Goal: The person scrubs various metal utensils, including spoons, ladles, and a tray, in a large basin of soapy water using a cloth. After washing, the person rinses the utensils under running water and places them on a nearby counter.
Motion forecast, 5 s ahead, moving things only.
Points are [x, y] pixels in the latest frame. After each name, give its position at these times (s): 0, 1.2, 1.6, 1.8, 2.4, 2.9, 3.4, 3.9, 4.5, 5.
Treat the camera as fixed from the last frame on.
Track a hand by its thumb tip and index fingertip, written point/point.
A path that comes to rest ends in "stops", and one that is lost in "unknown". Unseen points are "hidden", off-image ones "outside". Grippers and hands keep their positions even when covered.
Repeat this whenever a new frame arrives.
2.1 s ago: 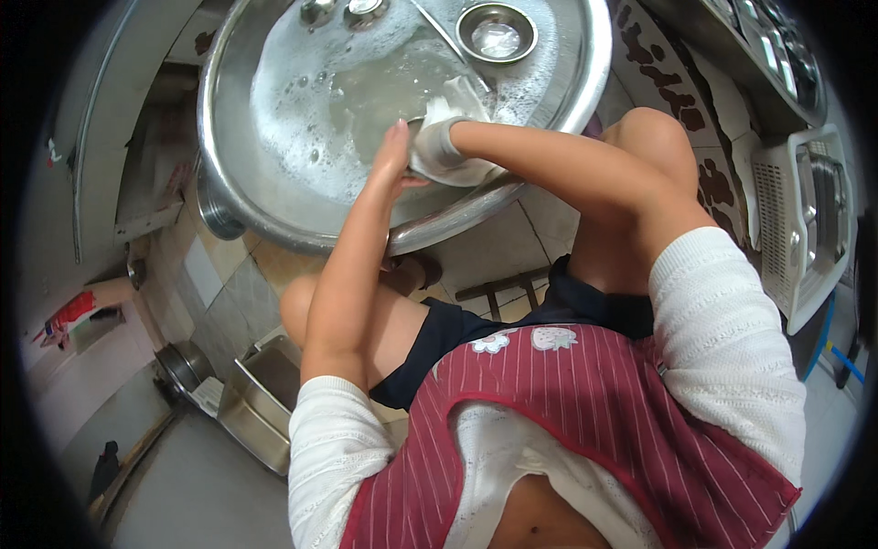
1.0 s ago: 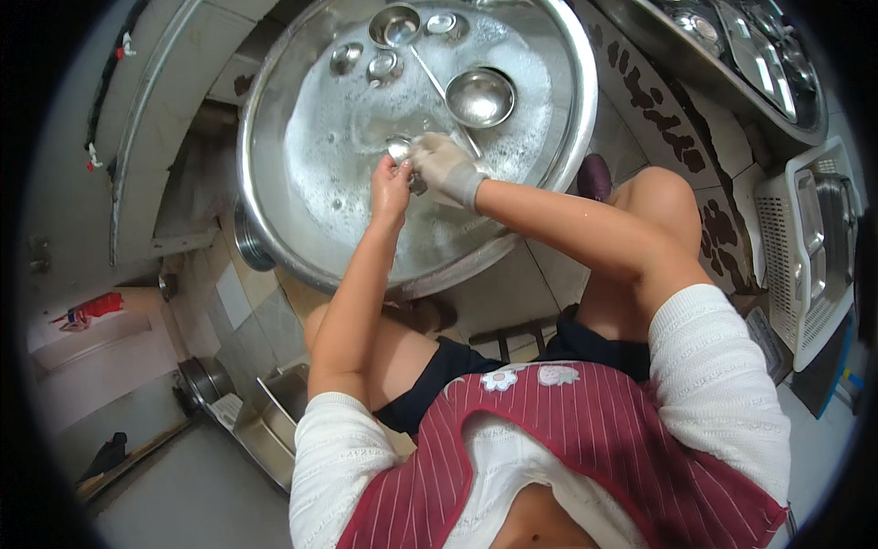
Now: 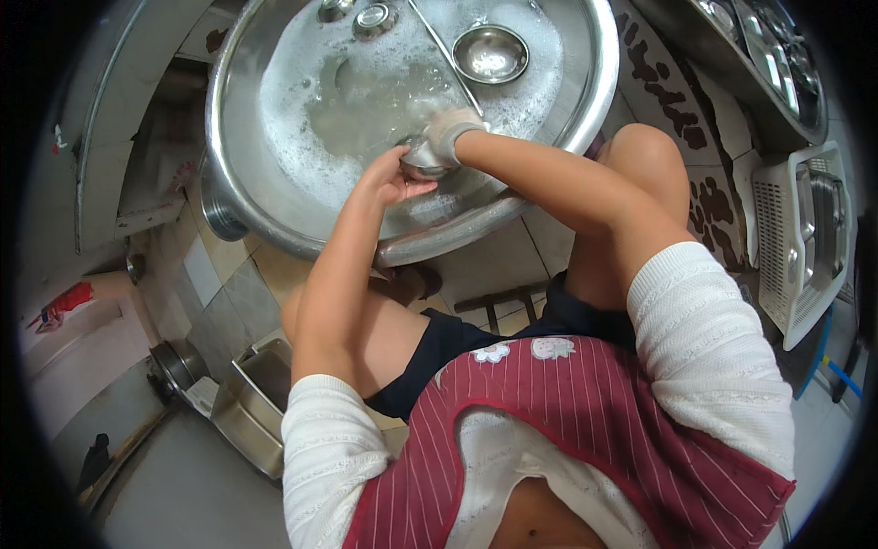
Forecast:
white dishcloth: [436, 133] [470, 135] [469, 132] [423, 98] [493, 106] [444, 120] [449, 110] [482, 125] [476, 140] [486, 113]
small steel bowl: hidden hidden [455, 64] [404, 107] [456, 109] [440, 133] [437, 142] outside hidden hidden
small steel bowl: hidden hidden hidden hidden hidden hidden hidden hidden [448, 61] [442, 113]
left hand: [405, 145]/[420, 157] [510, 11]/outside [438, 60]/[435, 66] [401, 108]/[401, 108] [449, 111]/[446, 101] [397, 111]/[432, 127] [405, 118]/[436, 142] outside [440, 66]/[434, 70] [428, 107]/[420, 106]
right hand: [431, 150]/[436, 138] [453, 182]/[449, 172] [458, 106]/[456, 105] [425, 98]/[421, 80] [447, 72]/[431, 99] [425, 128]/[425, 112] [444, 124]/[444, 115] [456, 154]/[453, 146] [459, 126]/[464, 128] [442, 77]/[422, 91]

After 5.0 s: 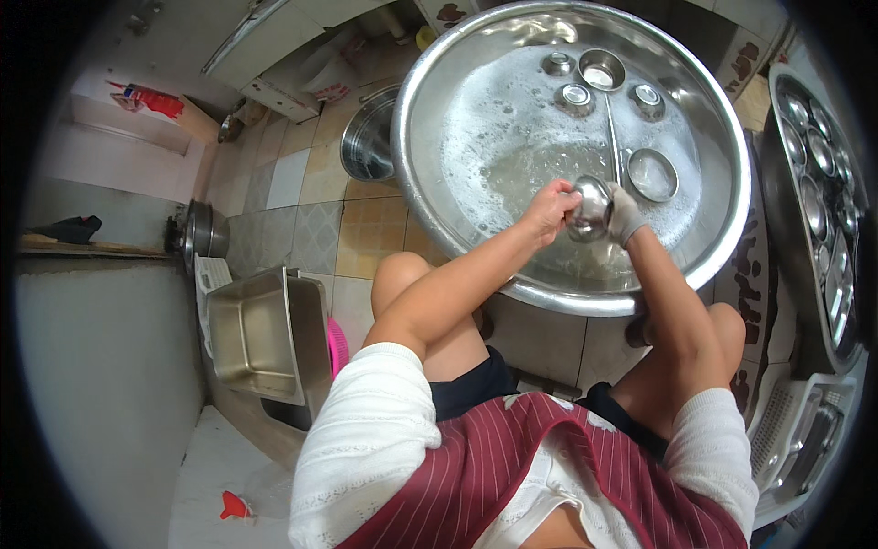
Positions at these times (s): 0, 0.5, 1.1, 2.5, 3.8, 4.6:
white dishcloth: [613, 226] [589, 247] [590, 208] [576, 212] [608, 226] [601, 223]
small steel bowl: [589, 207] [567, 207] [549, 219] hidden hidden hidden
small steel bowl: [652, 176] [652, 176] [652, 176] [562, 184] hidden hidden
left hand: [581, 196]/[576, 191] [541, 184]/[558, 209] [545, 211]/[540, 210] [566, 198]/[566, 190] [700, 25]/[688, 19] [580, 87]/[591, 99]
right hand: [599, 179]/[578, 180] [579, 177]/[577, 182] [561, 233]/[564, 226] [582, 179]/[562, 179] [572, 246]/[573, 236] [590, 216]/[593, 218]

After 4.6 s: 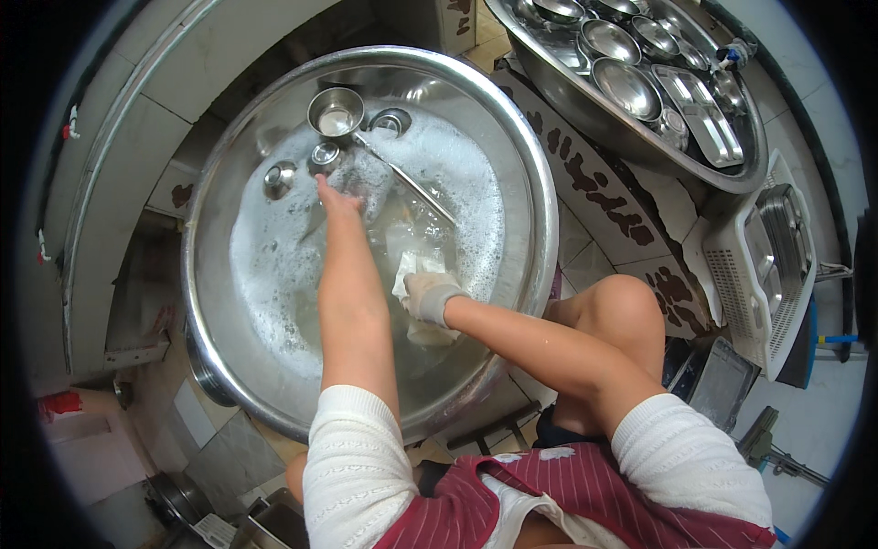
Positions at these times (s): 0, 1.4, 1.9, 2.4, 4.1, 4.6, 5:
white dishcloth: [423, 291] [419, 262] [398, 298] [413, 271] [418, 268] [416, 277] [432, 294]
small steel bowl: [324, 158] [380, 285] [396, 308] [409, 310] hidden hidden hidden
small steel bowl: hidden [362, 411] [362, 411] [362, 411] [380, 326] [397, 339] [368, 311]
left hand: [319, 170]/[339, 168] [369, 298]/[364, 285] [365, 291]/[401, 294] [378, 296]/[404, 301] [364, 305]/[380, 302] [362, 303]/[385, 309] [345, 276]/[320, 244]
right hand: [408, 298]/[414, 292] [388, 234]/[374, 254] [372, 290]/[378, 288] [397, 314]/[402, 302] [396, 240]/[389, 262] [390, 338]/[391, 330] [412, 341]/[408, 329]

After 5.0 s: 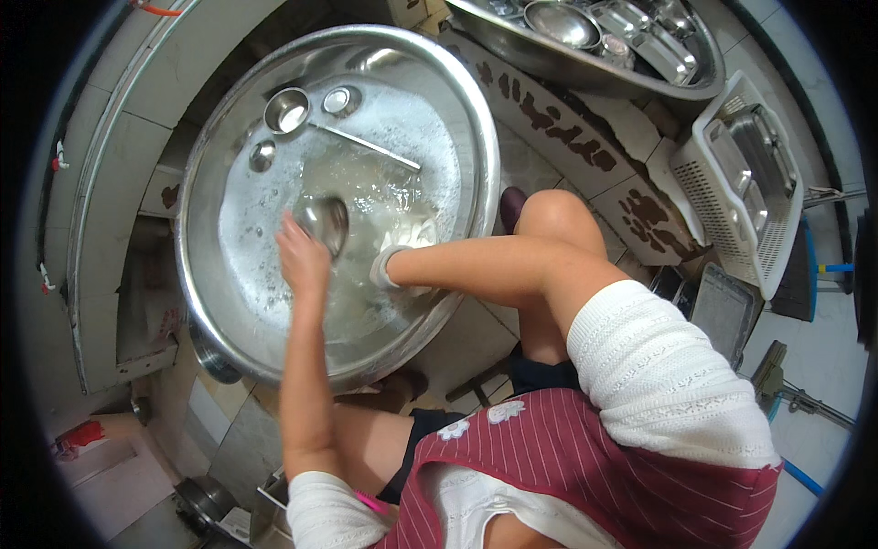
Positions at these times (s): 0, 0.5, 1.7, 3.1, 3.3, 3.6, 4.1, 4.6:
white dishcloth: [409, 240] [402, 243] [369, 207] [406, 240] [393, 239] [411, 243] [414, 237] [373, 253]
small steel bowl: [262, 155] [262, 155] [363, 244] [368, 37] hidden hidden hidden hidden
small steel bowl: [340, 102] [340, 102] [340, 102] [340, 102] [340, 102] [340, 102] [364, 175] [367, 287]
left hand: [319, 221]/[296, 197] [247, 171]/[249, 183] [368, 254]/[368, 243] [328, 84]/[314, 58] [319, 49]/[319, 52] [335, 106]/[342, 117] [351, 180]/[352, 182] [373, 283]/[368, 265]
right hand: [394, 287]/[390, 277] [426, 265]/[425, 263] [355, 206]/[350, 216] [403, 269]/[402, 257] [407, 274]/[398, 269] [424, 265]/[419, 262] [385, 214]/[390, 216] [329, 248]/[335, 244]

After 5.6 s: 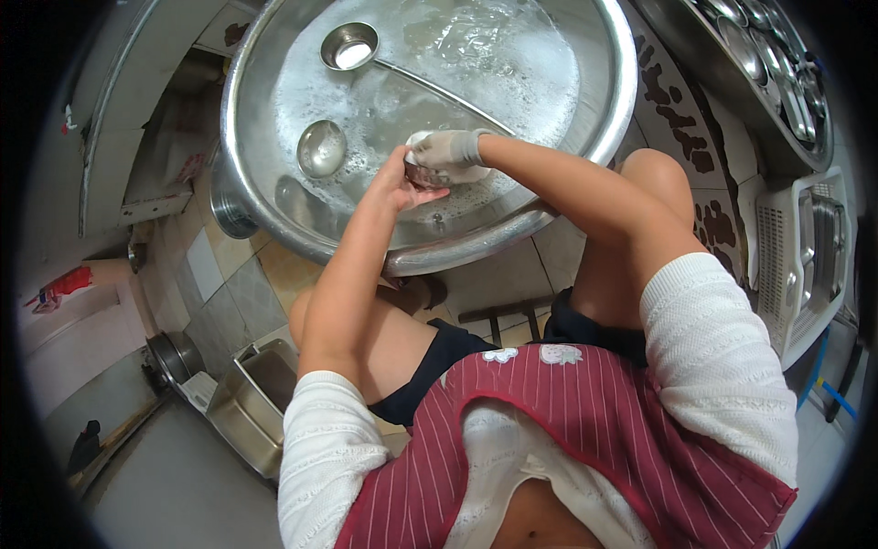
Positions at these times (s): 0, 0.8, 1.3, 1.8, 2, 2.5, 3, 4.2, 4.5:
white dishcloth: [442, 158] [473, 182] [464, 164] [452, 146] [459, 145] [453, 137] [474, 179] [535, 150] [486, 134]
small steel bowl: [428, 167] [436, 28] hidden hidden hidden hidden hidden hidden hidden
small steel bowl: [321, 148] [321, 148] [318, 172] [405, 139] [411, 127] [438, 172] [439, 149] hidden hidden
steel ladle with yellow-trimmed handle: hidden hidden hidden hidden hidden hidden hidden [500, 84] [464, 73]
left hand: [408, 143]/[428, 157] [426, 24]/outside [355, 173]/[345, 172] [425, 134]/[427, 127] [425, 130]/[424, 129] [425, 143]/[439, 161] [420, 150]/[408, 138] [522, 105]/[503, 99] [472, 99]/[470, 103]
right hand: [411, 161]/[418, 157] [460, 181]/[460, 172] [442, 148]/[447, 146] [430, 101]/[418, 119] [443, 106]/[423, 128] [434, 179]/[438, 173] [435, 182]/[438, 179] [538, 173]/[536, 155] [507, 104]/[500, 103]

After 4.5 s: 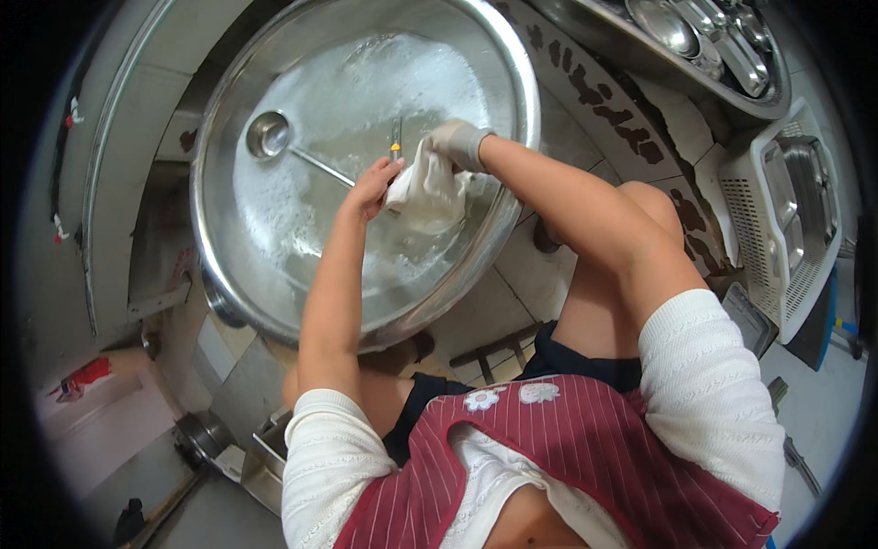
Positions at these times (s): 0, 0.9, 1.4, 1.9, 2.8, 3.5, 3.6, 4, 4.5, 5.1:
white dishcloth: [429, 189] [418, 188] [425, 191] [391, 232] [428, 194] [429, 208] [418, 224] [432, 220] [432, 220] [423, 204]
steel ladle with yellow-trimmed handle: [398, 132] [393, 212] [394, 220] [370, 206] [389, 204] [352, 179] [350, 173] [323, 123] [360, 155] [370, 89]
left hand: [410, 157]/[411, 160] [398, 265]/[396, 263] [394, 277]/[400, 260] [362, 242]/[373, 247] [380, 274]/[371, 240] [347, 237]/[344, 226] [349, 217]/[344, 209] [345, 159]/[349, 153] [356, 158]/[367, 166] [362, 98]/[372, 79]
right hand: [442, 155]/[437, 153] [402, 148]/[416, 138] [416, 132]/[421, 120] [379, 203]/[367, 191] [409, 138]/[415, 128] [420, 189]/[418, 178] [422, 203]/[423, 192] [388, 193]/[386, 162] [380, 152]/[382, 147] [442, 198]/[435, 185]

